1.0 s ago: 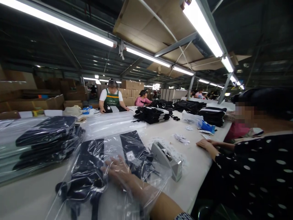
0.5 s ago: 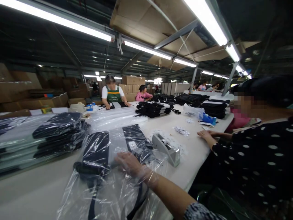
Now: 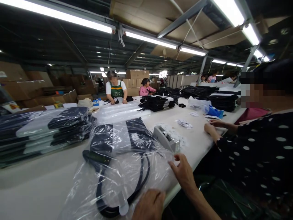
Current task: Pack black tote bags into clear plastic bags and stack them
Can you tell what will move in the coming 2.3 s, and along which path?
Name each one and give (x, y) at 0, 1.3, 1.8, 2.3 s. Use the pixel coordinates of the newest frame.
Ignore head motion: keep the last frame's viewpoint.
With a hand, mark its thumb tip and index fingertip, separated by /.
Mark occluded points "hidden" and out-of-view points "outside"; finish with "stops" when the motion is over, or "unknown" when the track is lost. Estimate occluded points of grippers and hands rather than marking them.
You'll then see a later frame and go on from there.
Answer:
clear plastic bag: (118, 168) hidden (112, 165) (123, 154)

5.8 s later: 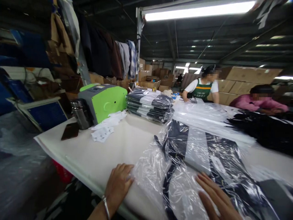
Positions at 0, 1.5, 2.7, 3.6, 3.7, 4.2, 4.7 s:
white barcode label sheet: (103, 132) (109, 132) (153, 154) (164, 162) (167, 166) (184, 179) (180, 176)
left hand: (130, 179)/(135, 170) (113, 128)/(109, 128) (152, 153)/(151, 145) (158, 155)/(155, 149) (158, 156)/(155, 151) (177, 180)/(176, 182) (178, 174)/(176, 174)
right hand: (192, 189)/(187, 172) (145, 166)/(148, 152) (160, 145)/(162, 154) (173, 167)/(170, 170) (175, 172)/(173, 176) (191, 171)/(192, 173) (181, 163)/(180, 167)

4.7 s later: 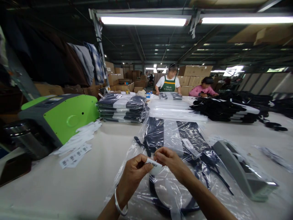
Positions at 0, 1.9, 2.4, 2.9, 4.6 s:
white barcode label sheet: (155, 166) hidden hidden (145, 164) (83, 149)
small white barcode sticker: (155, 163) (161, 121) (160, 124) (160, 122) hidden
right hand: (156, 154)/(156, 158) (160, 120)/(162, 121) (159, 124)/(161, 125) (157, 130)/(162, 119) (191, 160)/(188, 154)

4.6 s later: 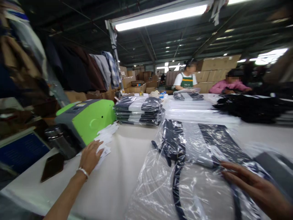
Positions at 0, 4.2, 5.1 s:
black tote bag with grey stripe: (196, 147) (191, 159) (200, 152)
clear plastic bag: (195, 171) (181, 175) (197, 190)
white barcode label sheet: (103, 151) (93, 159) (93, 159)
left hand: (103, 149)/(104, 144) (157, 150)/(151, 147) (162, 168)/(157, 159)
right hand: (224, 174)/(218, 165) (240, 172)/(241, 174) (260, 183)/(260, 188)

